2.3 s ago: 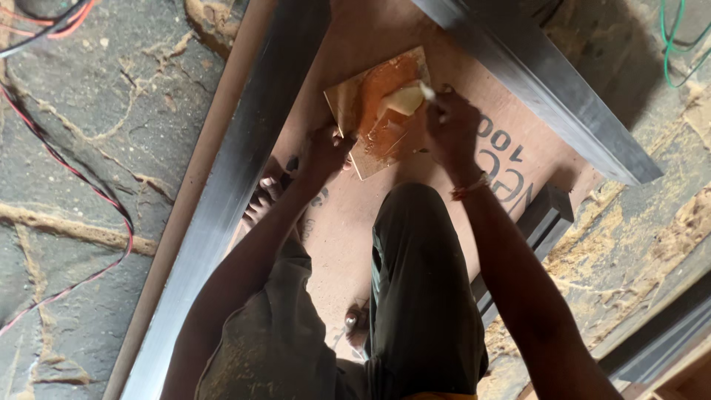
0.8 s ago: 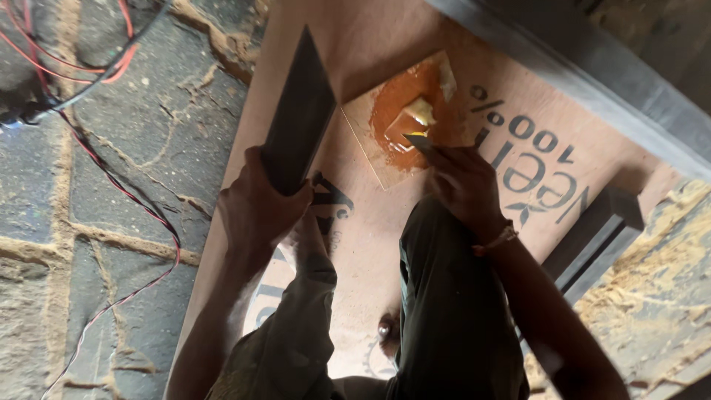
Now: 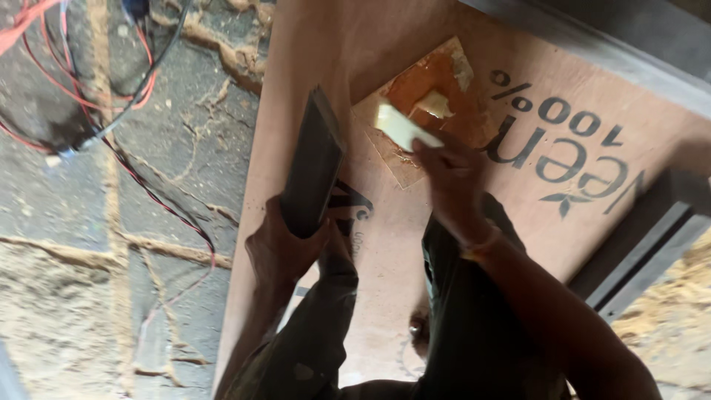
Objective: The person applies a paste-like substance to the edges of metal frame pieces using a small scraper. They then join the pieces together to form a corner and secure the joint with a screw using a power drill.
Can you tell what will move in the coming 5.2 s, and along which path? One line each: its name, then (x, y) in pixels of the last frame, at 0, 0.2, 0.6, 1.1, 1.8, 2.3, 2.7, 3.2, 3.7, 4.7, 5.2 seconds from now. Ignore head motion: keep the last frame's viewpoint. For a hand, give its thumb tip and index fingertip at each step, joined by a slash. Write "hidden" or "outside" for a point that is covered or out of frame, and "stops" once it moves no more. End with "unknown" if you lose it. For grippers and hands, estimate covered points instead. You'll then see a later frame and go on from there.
small white scraper: (404, 129) (343, 133) (367, 125) (359, 105) (355, 111) (356, 112) (374, 133) (367, 139) (367, 104) (393, 138) (330, 116)
long gray mitered frame piece: (302, 211) (303, 216) (300, 222) (304, 223) (302, 222) (302, 226) (302, 226) (303, 223) (306, 224) (278, 240) (273, 250)
left hand: (328, 222)/(286, 195) (334, 223)/(293, 201) (332, 225)/(294, 201) (334, 223)/(296, 200) (333, 224)/(294, 200) (334, 226)/(294, 202) (333, 226)/(295, 203) (334, 225)/(294, 200) (332, 224)/(293, 198) (289, 220)/(256, 185) (277, 219)/(260, 185)
right hand: (414, 143)/(413, 130) (357, 172)/(355, 150) (371, 124)/(373, 140) (371, 103)/(371, 122) (364, 108)/(363, 120) (363, 107)/(358, 114) (381, 135)/(379, 137) (380, 136)/(380, 146) (381, 111)/(375, 115) (409, 148)/(402, 141) (331, 117)/(319, 108)

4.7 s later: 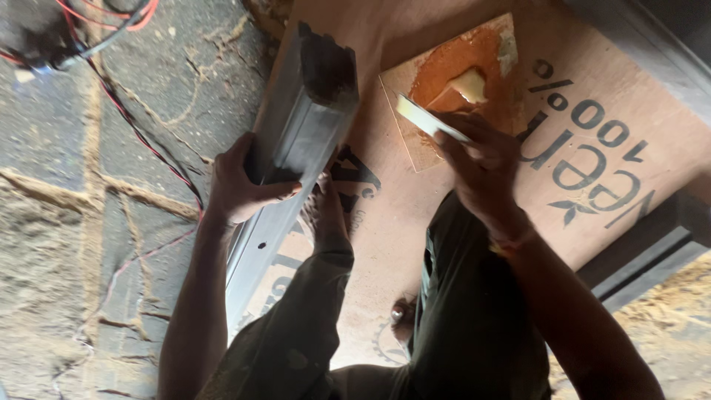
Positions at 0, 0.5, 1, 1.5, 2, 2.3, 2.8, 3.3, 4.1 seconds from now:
small white scraper: (427, 120) (369, 86) (326, 110) (316, 78) (362, 111) (382, 80) (354, 78) (376, 74) (377, 122)
long gray mitered frame piece: (272, 209) (261, 218) (260, 229) (261, 232) (263, 229) (266, 229) (266, 226) (259, 224) (256, 222)
left hand: (298, 191)/(264, 150) (287, 188)/(269, 150) (289, 189)/(270, 143) (292, 192)/(274, 152) (292, 189)/(276, 147) (293, 190)/(280, 148) (288, 188)/(280, 149) (277, 187)/(278, 144) (275, 181)/(273, 138)
right hand: (443, 132)/(435, 124) (369, 87)/(358, 76) (345, 115)/(337, 101) (319, 83)/(321, 82) (373, 115)/(364, 104) (390, 117)/(382, 100) (391, 83)/(365, 85) (402, 69)/(392, 76) (396, 137)/(381, 126)

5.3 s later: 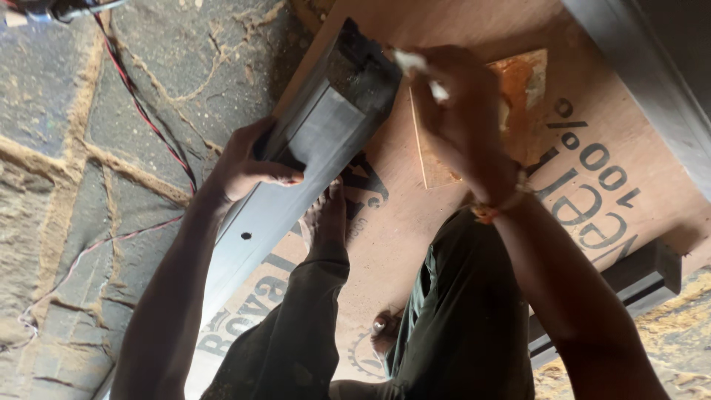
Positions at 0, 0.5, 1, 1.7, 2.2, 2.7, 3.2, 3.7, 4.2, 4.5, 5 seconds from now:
small white scraper: (416, 67) (372, 49) (366, 30) (408, 47) (385, 67) (387, 121) (425, 85) (395, 103) (425, 116) (411, 120) (399, 147)
right hand: (407, 63)/(393, 54) (378, 53)/(379, 77) (377, 29)/(381, 62) (407, 49)/(396, 43) (406, 86)/(393, 68) (412, 112)/(403, 98) (423, 98)/(416, 83) (399, 132)/(396, 119) (429, 113)/(420, 100) (411, 115)/(402, 105) (405, 160)/(401, 144)

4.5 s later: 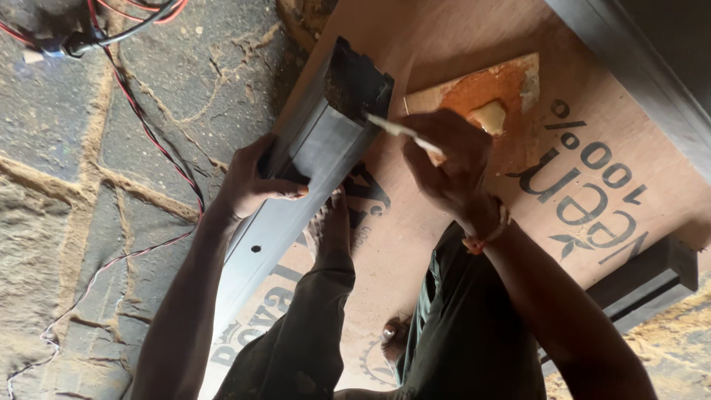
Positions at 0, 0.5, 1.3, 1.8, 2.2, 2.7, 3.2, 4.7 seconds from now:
small white scraper: (400, 131) (389, 158) (523, 164) (461, 171) (534, 204) (612, 309) (579, 283) (630, 296)
long gray mitered frame piece: (271, 227) (272, 221) (306, 140) (325, 116) (334, 122) (408, 138) (409, 220) (409, 220)
short dark gray frame piece: (622, 296) (622, 296) (622, 296) (622, 296) (622, 296) (622, 296) (622, 296) (652, 373)
left hand: (305, 196)/(288, 158) (304, 189)/(292, 152) (329, 145)/(297, 126) (346, 131)/(309, 93) (362, 132)/(323, 81) (409, 133)/(403, 87) (575, 244)/(597, 194) (574, 257)/(540, 224)
right hand: (400, 126)/(390, 117) (396, 170)/(390, 155) (524, 171)/(532, 155) (471, 186)/(472, 168) (542, 217)/(539, 214) (619, 321)/(612, 315) (587, 294)/(580, 292) (636, 315)/(634, 282)

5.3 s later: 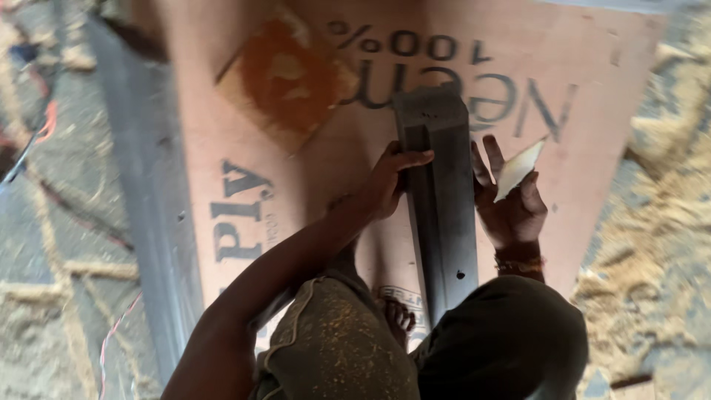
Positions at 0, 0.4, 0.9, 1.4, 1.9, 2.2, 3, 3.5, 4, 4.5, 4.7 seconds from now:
small white scraper: (519, 169) (416, 89) (402, 89) (388, 89) (375, 89) (358, 133) (252, 73) (331, 86) (375, 141) (287, 57) (304, 69)
short dark gray frame piece: (442, 211) (380, 221) (367, 216) (364, 222) (345, 212) (343, 219) (371, 228) (351, 208) (355, 209) (354, 221) (357, 235)
left hand: (429, 153)/(419, 145) (402, 161)/(402, 135) (410, 171)/(399, 138) (414, 166)/(398, 127) (398, 166)/(386, 126) (396, 173)/(387, 129) (419, 182)/(400, 137) (403, 179)/(398, 137) (403, 183)/(381, 135) (398, 182)/(388, 133) (396, 195)/(384, 145)
right hand: (541, 173)/(516, 151) (436, 91)/(434, 76) (292, 157)/(285, 146) (255, 122)/(258, 119) (386, 95)/(385, 80) (366, 142)/(352, 146) (254, 82)/(249, 73) (341, 91)/(336, 78) (389, 144)/(369, 138) (287, 57)/(295, 60) (289, 84)/(296, 91)

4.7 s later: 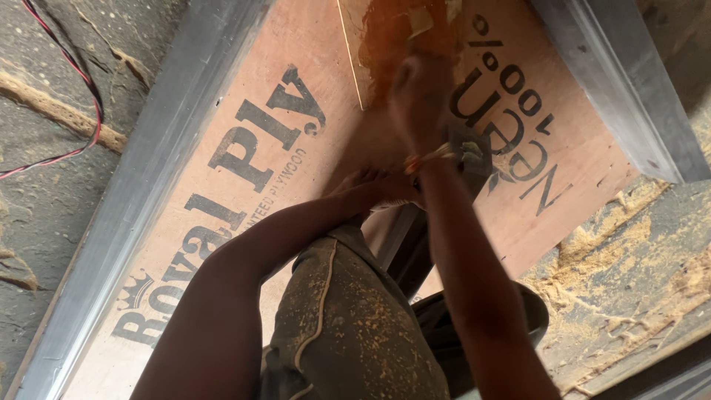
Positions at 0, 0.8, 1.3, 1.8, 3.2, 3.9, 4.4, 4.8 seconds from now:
small white scraper: (443, 71) (476, 169) (483, 135) (442, 110) (487, 131) (514, 161) (486, 135) (488, 142)
short dark gray frame piece: (413, 244) (425, 231) stops
left hand: (419, 218)/(417, 167) (437, 211)/(435, 164) (435, 212)/(428, 160) (433, 211)/(432, 161) (431, 213)/(429, 162) stops
right hand: (403, 62)/(402, 73) (474, 188)/(473, 175) (486, 139)/(491, 152) (462, 106)/(465, 107) (489, 132)/(484, 124) (528, 151)/(515, 158) (517, 126)/(496, 141) (519, 130)/(504, 146)

